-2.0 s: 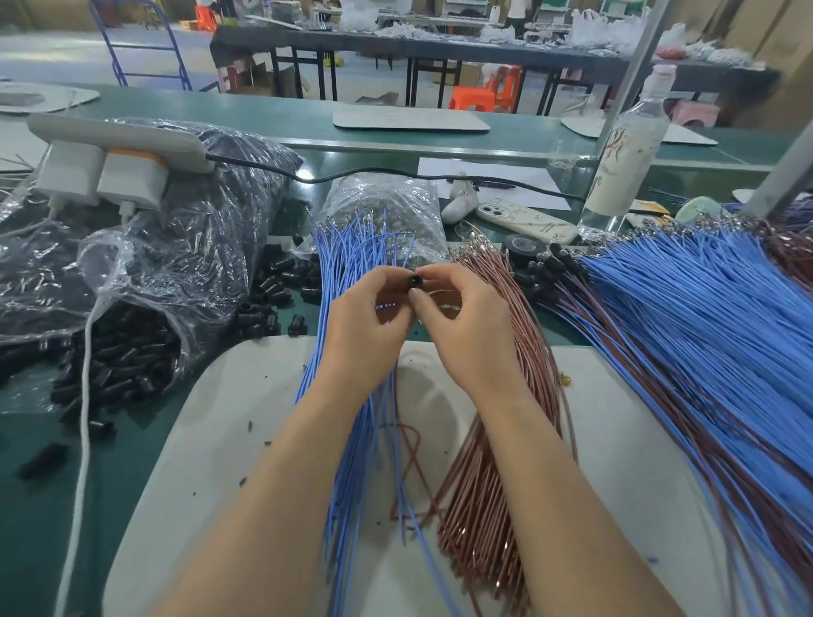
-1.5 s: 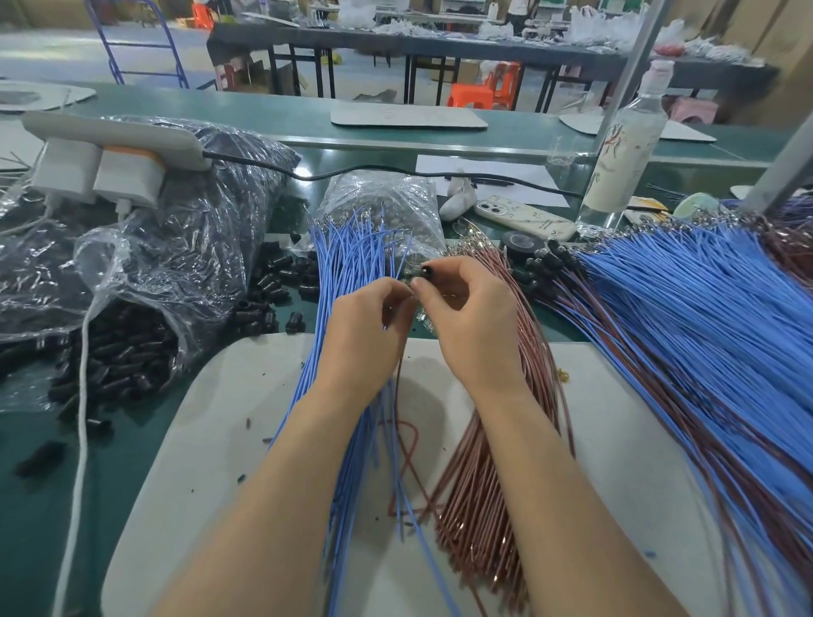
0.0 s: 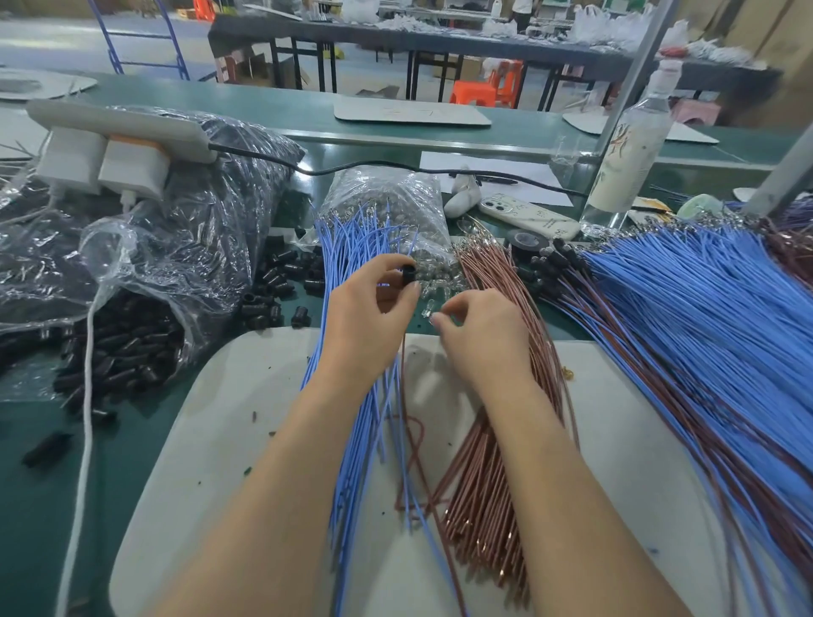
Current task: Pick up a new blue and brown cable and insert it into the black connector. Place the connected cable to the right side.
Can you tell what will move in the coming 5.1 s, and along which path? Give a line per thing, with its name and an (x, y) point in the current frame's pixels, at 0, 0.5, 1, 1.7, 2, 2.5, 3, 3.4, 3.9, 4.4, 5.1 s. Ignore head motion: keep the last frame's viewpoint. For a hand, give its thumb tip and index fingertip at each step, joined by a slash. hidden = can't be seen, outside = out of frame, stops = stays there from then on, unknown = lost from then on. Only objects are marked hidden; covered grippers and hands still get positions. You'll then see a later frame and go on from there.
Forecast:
black connector with blue and brown cables: (408, 272) (410, 282) (415, 287) (416, 278) (410, 283) (413, 283) (413, 288) (425, 296) (423, 298) (410, 238) hidden
small clear bulb: (432, 314) hidden hidden hidden (422, 274) (427, 269) (420, 281) (438, 289) (434, 291) hidden hidden
left hand: (413, 281)/(417, 263) (416, 287)/(422, 275) (415, 297)/(425, 280) (415, 300)/(423, 280) (407, 300)/(422, 309) (409, 286)/(423, 296) (402, 293)/(420, 295) (427, 309)/(440, 301) (425, 308)/(435, 303) (426, 248)/(434, 246) (612, 324)/(613, 344)
right hand: (435, 308)/(442, 306) (443, 313)/(440, 312) (428, 299)/(435, 291) (408, 276)/(422, 283) (425, 268)/(422, 277) (434, 270)/(428, 262) (428, 281)/(417, 275) (439, 291)/(435, 280) (438, 284)/(433, 282) (433, 247)/(390, 265) (666, 370)/(659, 368)

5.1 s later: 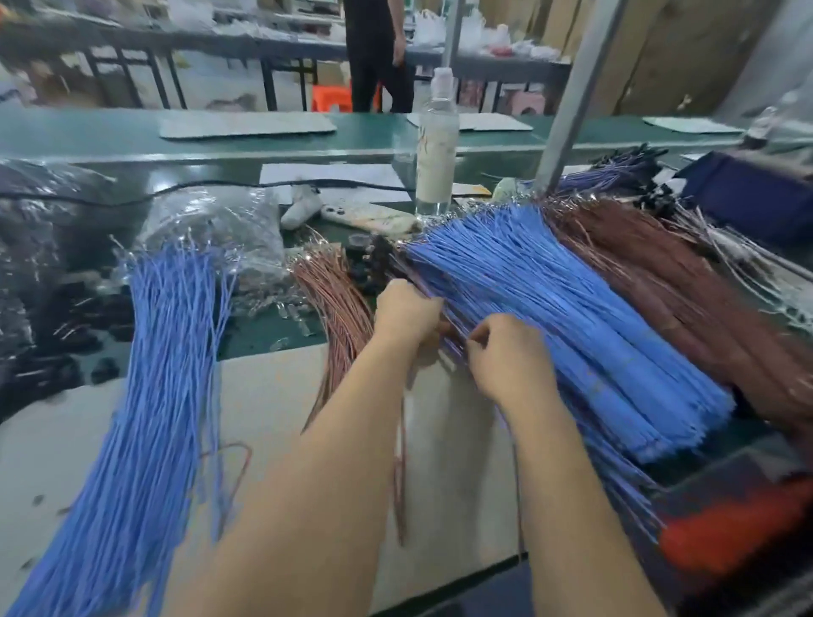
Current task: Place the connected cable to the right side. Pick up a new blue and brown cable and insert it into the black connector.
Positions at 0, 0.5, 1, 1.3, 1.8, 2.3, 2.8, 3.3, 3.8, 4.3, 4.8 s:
black connector: hidden hidden hidden hidden hidden hidden hidden (133, 277) (176, 264) (197, 285) (215, 303)
blue cable: hidden hidden hidden hidden hidden hidden hidden hidden hidden (247, 351) (261, 317)
left hand: (437, 304)/(439, 322) (362, 228)/(368, 251) outside outside outside (10, 296)/(16, 278) outside/(6, 282) (123, 278)/(143, 280) (170, 256)/(174, 259) (188, 290)/(186, 285) (226, 307)/(222, 298)
right hand: (473, 336)/(473, 335) (357, 275)/(365, 270) (102, 341)/(82, 331) (76, 365)/(68, 324) (65, 328)/(82, 304) (116, 267)/(103, 263) (133, 345)/(117, 345) (127, 289)/(120, 275) (183, 406)/(223, 387) (229, 296)/(222, 299) (203, 243)/(184, 233)

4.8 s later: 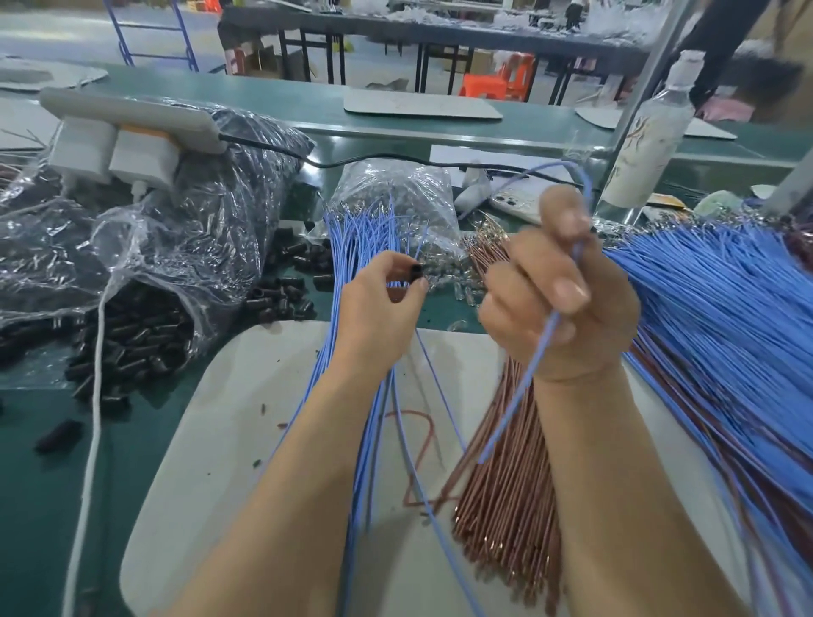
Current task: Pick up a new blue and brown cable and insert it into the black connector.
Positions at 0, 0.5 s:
blue cable: (565, 299) (532, 227)
right hand: (521, 208)/(512, 194) (547, 215)/(544, 218)

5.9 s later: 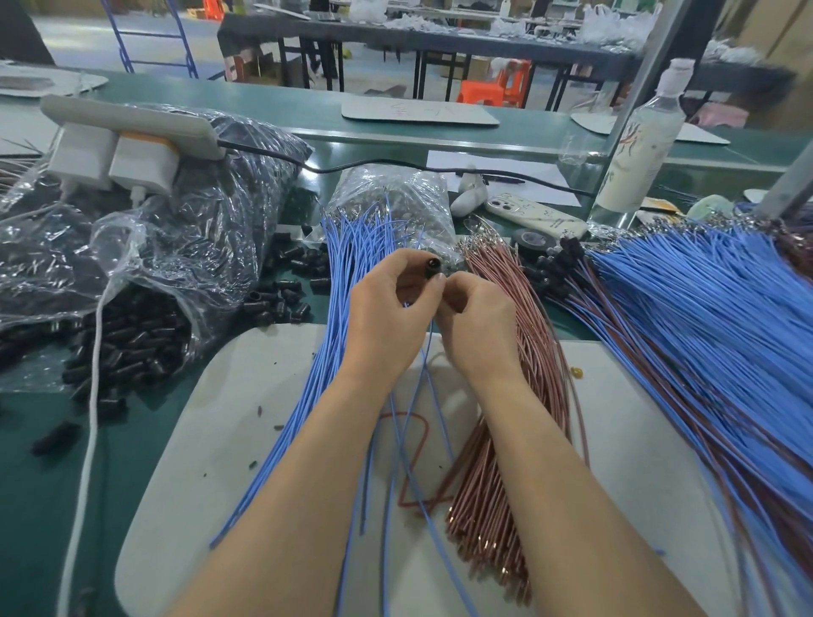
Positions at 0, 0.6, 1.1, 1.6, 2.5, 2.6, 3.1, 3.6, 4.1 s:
black connector: hidden (432, 263) (412, 251) hidden hidden hidden hidden (423, 264) (410, 269)
blue cable: (400, 426) (395, 428) (391, 465) (409, 378) (409, 403) (404, 405) (401, 401) (397, 395) (360, 438)
brown cable: hidden hidden hidden (496, 354) (552, 257) (550, 258) (545, 259) (538, 250) (537, 242)
right hand: (444, 292)/(432, 294) (435, 293)/(429, 297) (435, 291)/(454, 278) (482, 298)/(490, 306) (479, 257)/(469, 264) (459, 262)/(447, 273) (452, 266)/(446, 270) (468, 259)/(461, 268) (486, 241)/(481, 239)

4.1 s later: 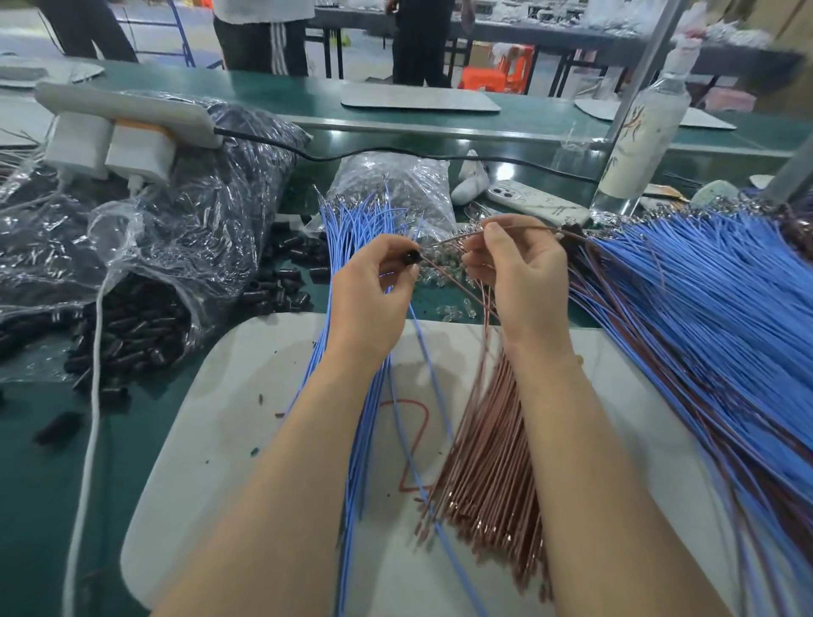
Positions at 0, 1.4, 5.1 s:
black connector: (412, 257) (423, 272) (432, 256)
brown cable: (540, 228) (548, 231) (401, 449)
left hand: (410, 266)/(420, 249) (424, 271)/(426, 257) (428, 265)/(432, 266)
right hand: (489, 227)/(483, 226) (472, 245)/(463, 247) (431, 290)/(424, 288)

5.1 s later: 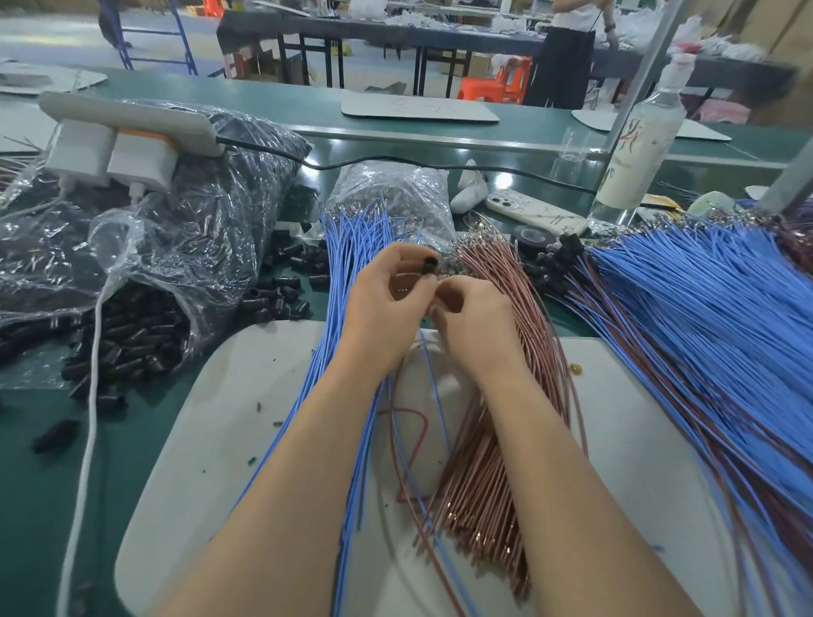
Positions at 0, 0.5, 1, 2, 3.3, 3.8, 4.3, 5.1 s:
black connector: (429, 265) (437, 273) (422, 272) (414, 274) (416, 275) (425, 282) (426, 289) (432, 290)
brown cable: (398, 458) (406, 459) (404, 465) (406, 467) (410, 469) stops
small clear bulb: hidden hidden hidden hidden (426, 271) (435, 277) (436, 279) (441, 282)
left hand: (425, 274)/(429, 275) (424, 275)/(443, 275) (417, 288)/(421, 289) (414, 280)/(417, 290) (412, 279)/(416, 291) (417, 273)/(415, 292) (422, 291)/(425, 298) (433, 296)/(441, 288)
right hand: (428, 298)/(422, 297) (428, 277)/(433, 274) (410, 280)/(426, 275) (438, 315)/(435, 307) (435, 270)/(422, 257) (449, 274)/(428, 269) (444, 277)/(433, 267) (442, 280)/(438, 274)

